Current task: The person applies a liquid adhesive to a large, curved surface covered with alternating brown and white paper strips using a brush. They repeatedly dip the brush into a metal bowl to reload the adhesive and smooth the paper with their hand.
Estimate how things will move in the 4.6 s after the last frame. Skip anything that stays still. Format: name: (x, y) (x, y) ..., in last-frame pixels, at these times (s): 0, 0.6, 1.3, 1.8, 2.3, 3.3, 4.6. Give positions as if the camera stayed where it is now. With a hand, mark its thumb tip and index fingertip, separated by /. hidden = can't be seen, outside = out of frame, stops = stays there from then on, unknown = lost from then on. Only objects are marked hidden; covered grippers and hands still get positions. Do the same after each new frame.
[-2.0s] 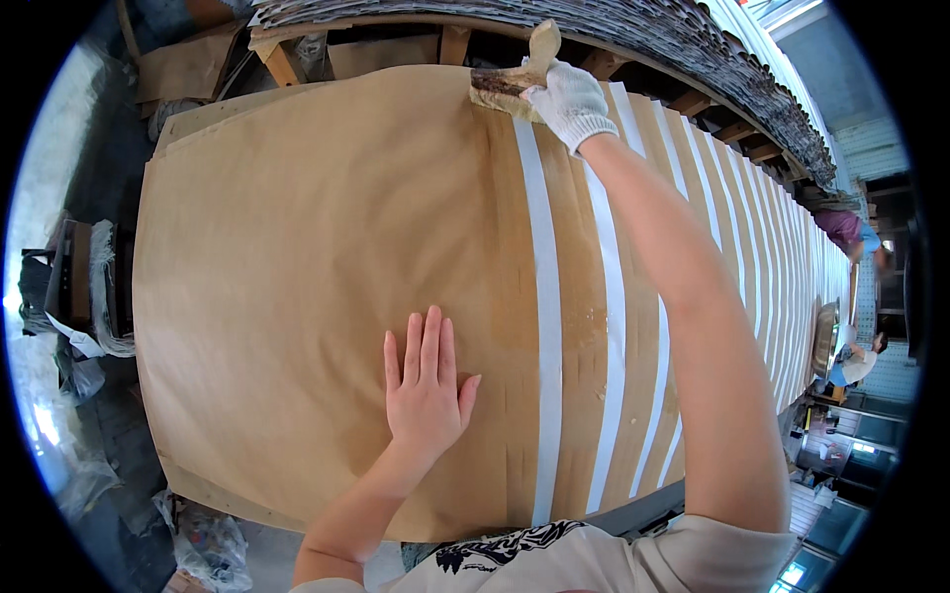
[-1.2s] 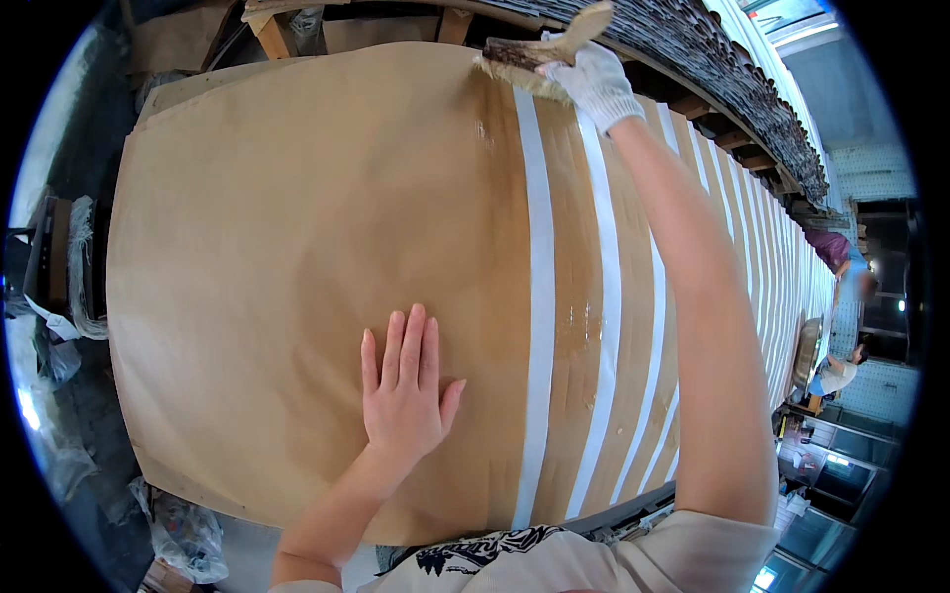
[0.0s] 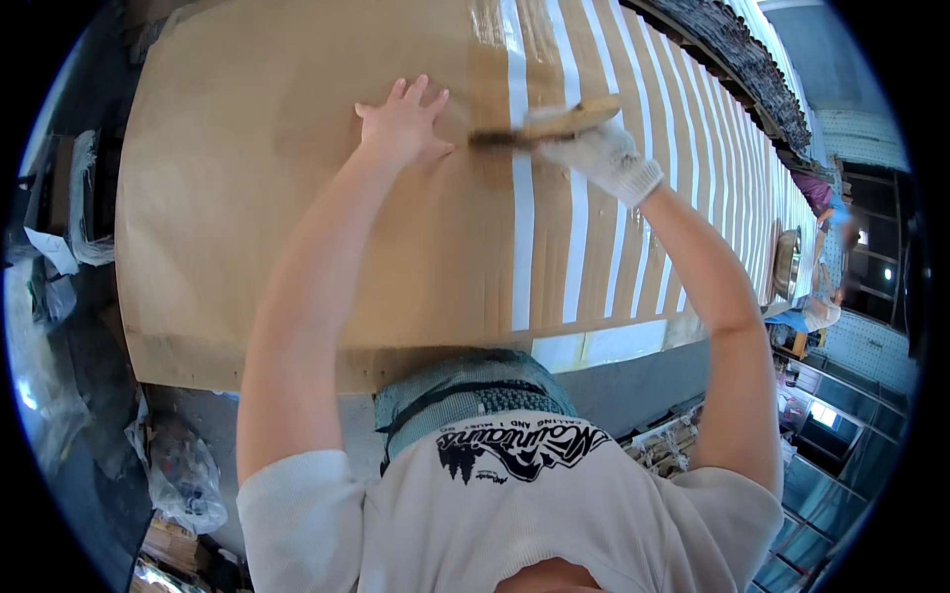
wide wooden-handled paste brush: (531, 133) (527, 202) (515, 314) (522, 327) (545, 54) (571, 277) (570, 253)
left hand: (446, 147)/(443, 92) (431, 171)/(443, 86) (432, 162)/(443, 81) (429, 166)/(441, 82) (427, 191)/(436, 97) (422, 175)/(443, 88) (417, 153)/(438, 69)
right hand: (548, 150)/(533, 134) (537, 228)/(521, 201) (530, 315)/(521, 298) (539, 323)/(529, 300) (549, 63)/(566, 53) (581, 270)/(578, 256) (575, 279)/(566, 267)

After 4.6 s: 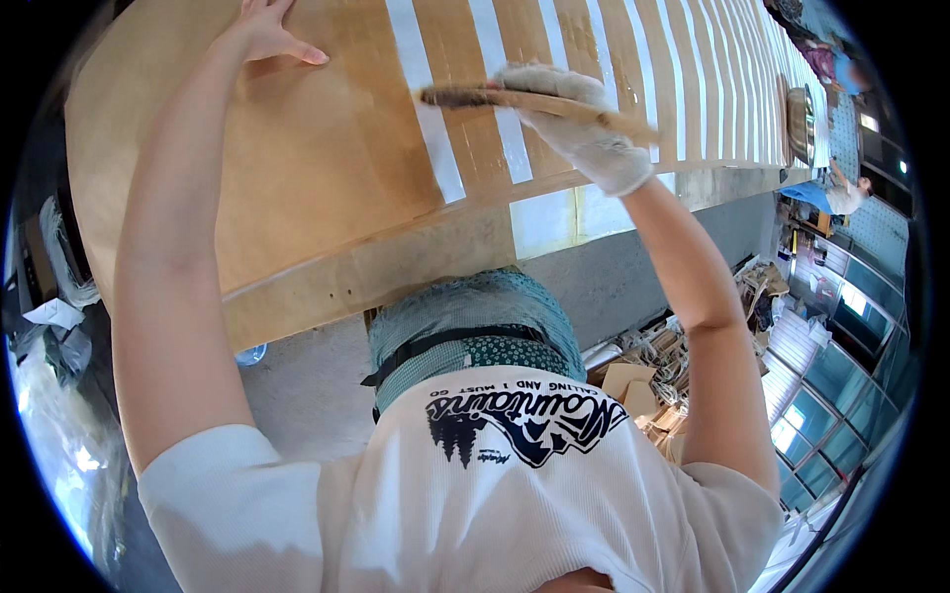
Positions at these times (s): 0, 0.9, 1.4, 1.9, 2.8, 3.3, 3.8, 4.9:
wide wooden-handled paste brush: (497, 98) (453, 189) outside (417, 36) outside outside hidden outside
left hand: (308, 58)/outside (317, 67)/outside (315, 75)/outside (319, 70)/outside (325, 83)/outside stops
right hand: (514, 127)/(496, 115) (472, 177)/(456, 163) (398, 16)/outside (424, 63)/(456, 40) outside outside unknown

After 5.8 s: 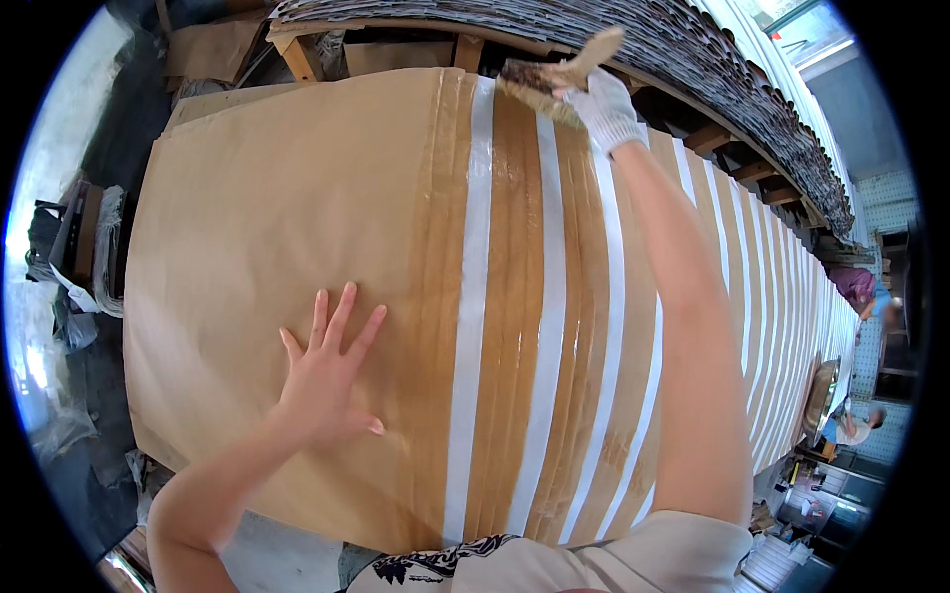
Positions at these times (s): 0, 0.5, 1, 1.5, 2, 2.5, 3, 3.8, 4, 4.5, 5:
wide wooden-handled paste brush: (546, 83) (531, 355) (499, 467) (492, 512) (442, 513) (517, 479) (506, 221) (582, 104) (470, 148) (478, 200) (507, 260)
left hand: (376, 430)/(380, 313) (369, 414)/(380, 300) (377, 381)/(396, 273) (380, 401)/(385, 271) unknown
right hand: (556, 91)/(568, 72) (540, 367)/(541, 346) (518, 483)/(511, 466) (509, 528)/(506, 514) (464, 533)/(456, 518) (509, 502)/(522, 485) (508, 218)/(530, 221) (577, 91)/(595, 99) (488, 128)/(508, 136) (485, 198)/(519, 182) (495, 275)/(544, 260)

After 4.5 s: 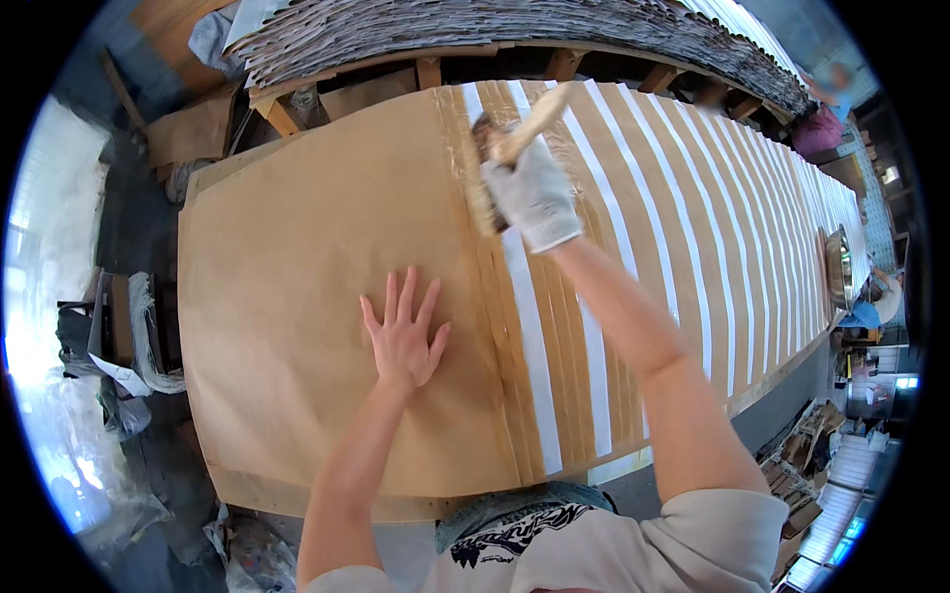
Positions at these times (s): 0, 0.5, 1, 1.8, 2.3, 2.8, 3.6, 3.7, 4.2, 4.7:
wide wooden-handled paste brush: (491, 163) (524, 193) (532, 247) (598, 344) (575, 394) (565, 410) (696, 424) (707, 465) (693, 552) (756, 510)
left hand: (443, 325)/(435, 282) (442, 316)/(435, 276) (430, 308)/(418, 272) (428, 308)/(424, 291) (463, 401)/(458, 371) (460, 398)/(455, 366) (449, 387)/(444, 356) (498, 417)/(498, 395) (685, 485)/(664, 488) (743, 458)/(738, 454)
right hand: (496, 159)/(515, 144) (520, 206)/(549, 187) (525, 261)/(555, 229) (592, 352)/(622, 326) (569, 408)/(594, 388) (566, 427)/(584, 411) (702, 435)/(705, 417) (714, 473)/(712, 453) (697, 555)/(696, 550) (762, 515)/(759, 509)

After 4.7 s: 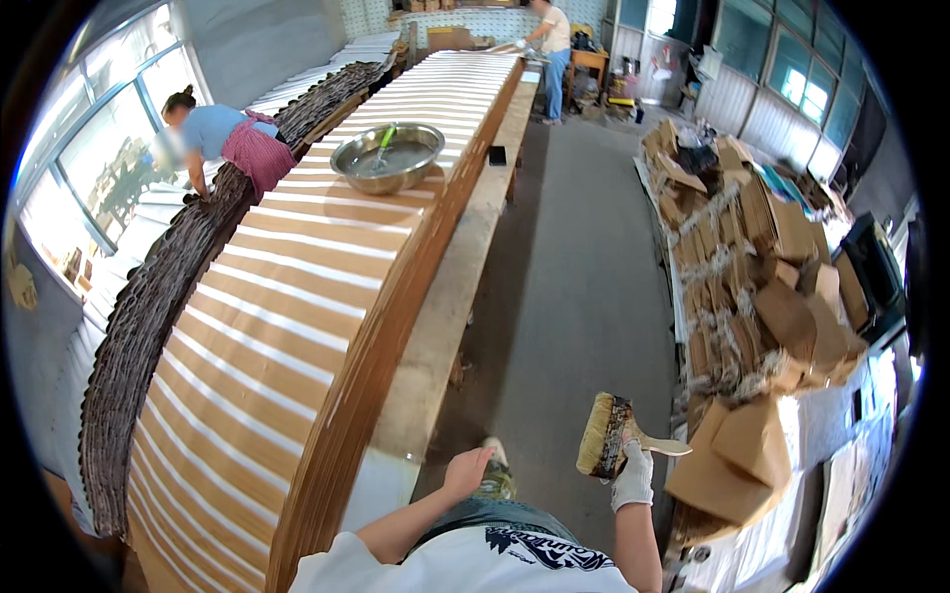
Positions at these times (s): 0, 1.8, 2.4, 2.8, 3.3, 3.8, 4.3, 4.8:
wide wooden-handled paste brush: (616, 439) (429, 150) (382, 141) (259, 238) (205, 430) (187, 503) (156, 486) (133, 452)
left hand: (487, 455)/(491, 450) (517, 405)/(519, 418) (606, 465)/(607, 465) (538, 513)/(534, 517) outside outside/(266, 585) outside/(294, 586) outside/(304, 589)
right hand: (630, 433)/(626, 423) (426, 132)/(434, 135) (385, 137)/(387, 145) (262, 231)/(262, 240) (196, 420)/(200, 422) (183, 498)/(181, 488) (162, 484)/(153, 467) (136, 445)/(130, 436)

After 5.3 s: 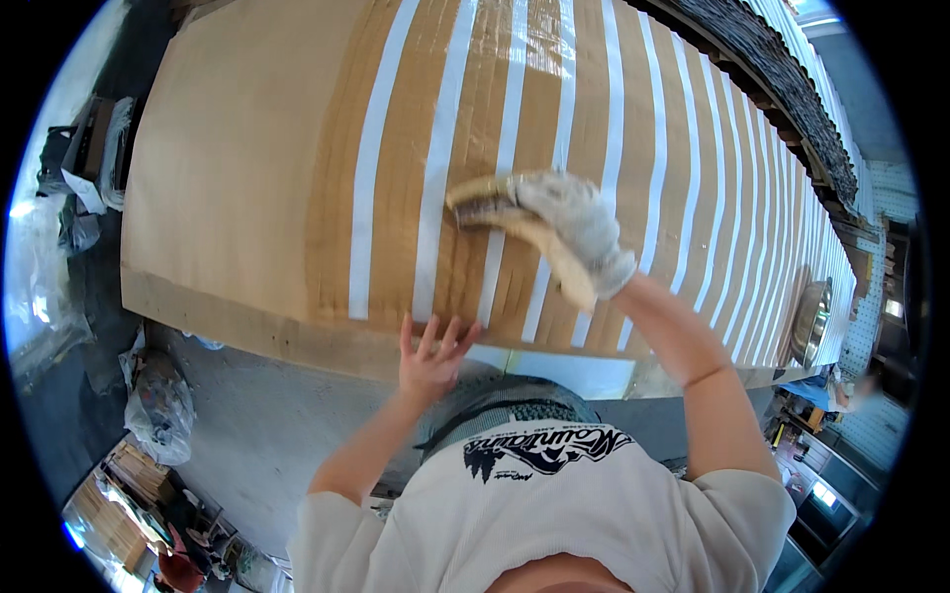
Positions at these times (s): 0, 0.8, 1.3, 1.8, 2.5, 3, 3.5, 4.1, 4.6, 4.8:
wide wooden-handled paste brush: (505, 208) (490, 286) (524, 249) (562, 182) outside (562, 245) (587, 260) (592, 314) (620, 60) (612, 10)
left hand: (451, 356)/(477, 328) (405, 342)/(401, 310) (414, 350)/(409, 316) (457, 361)/(485, 332) (455, 378)/(474, 354) (451, 366)/(481, 332) (451, 358)/(487, 324) (460, 359)/(499, 325) (456, 375)/(487, 345) (456, 382)/(483, 356)
right hand: (531, 213)/(502, 185) (511, 295)/(497, 278) (542, 276)/(538, 256) (584, 198)/(603, 186) outside (588, 249)/(580, 227) (601, 279)/(603, 263) (609, 312)/(615, 294) (635, 73)/(650, 64) (628, 20)/(639, 14)

